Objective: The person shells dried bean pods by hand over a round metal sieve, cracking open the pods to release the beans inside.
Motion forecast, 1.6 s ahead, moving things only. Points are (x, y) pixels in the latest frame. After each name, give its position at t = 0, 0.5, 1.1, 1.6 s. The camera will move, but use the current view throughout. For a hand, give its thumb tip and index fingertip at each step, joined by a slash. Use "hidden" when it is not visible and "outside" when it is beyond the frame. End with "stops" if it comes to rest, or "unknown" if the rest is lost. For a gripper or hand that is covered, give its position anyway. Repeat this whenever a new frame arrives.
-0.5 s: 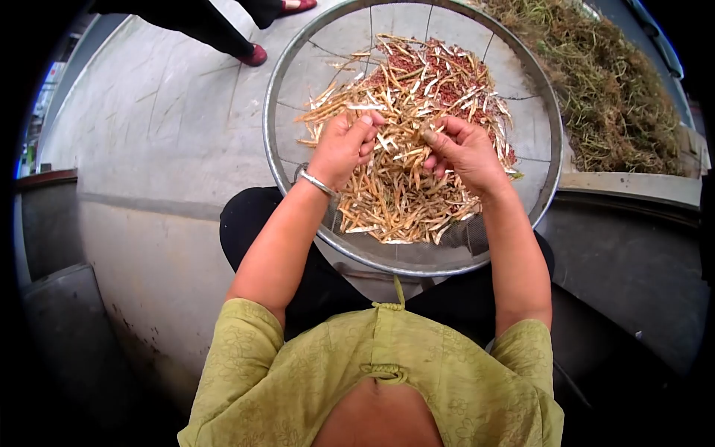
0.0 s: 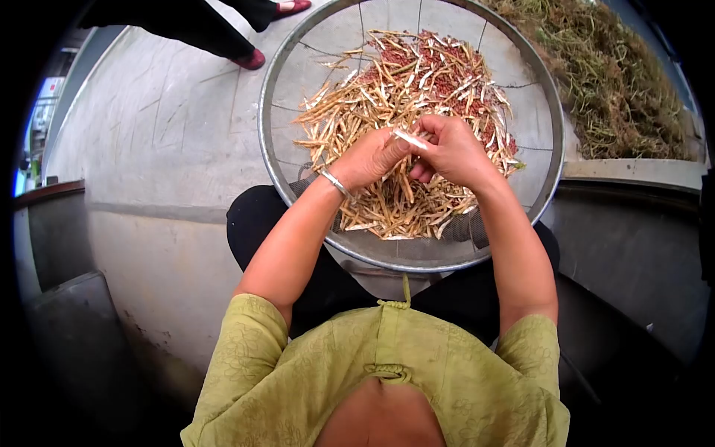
handful of dried bean pods: (404, 141) (384, 131) (377, 141) (337, 109)
left hand: (417, 139)/(420, 155) (404, 134)/(407, 142) (362, 104)/(376, 127) (344, 102)/(354, 121)
right hand: (406, 137)/(411, 146) (435, 123)/(431, 126) (385, 161)/(385, 174) (408, 148)/(412, 161)

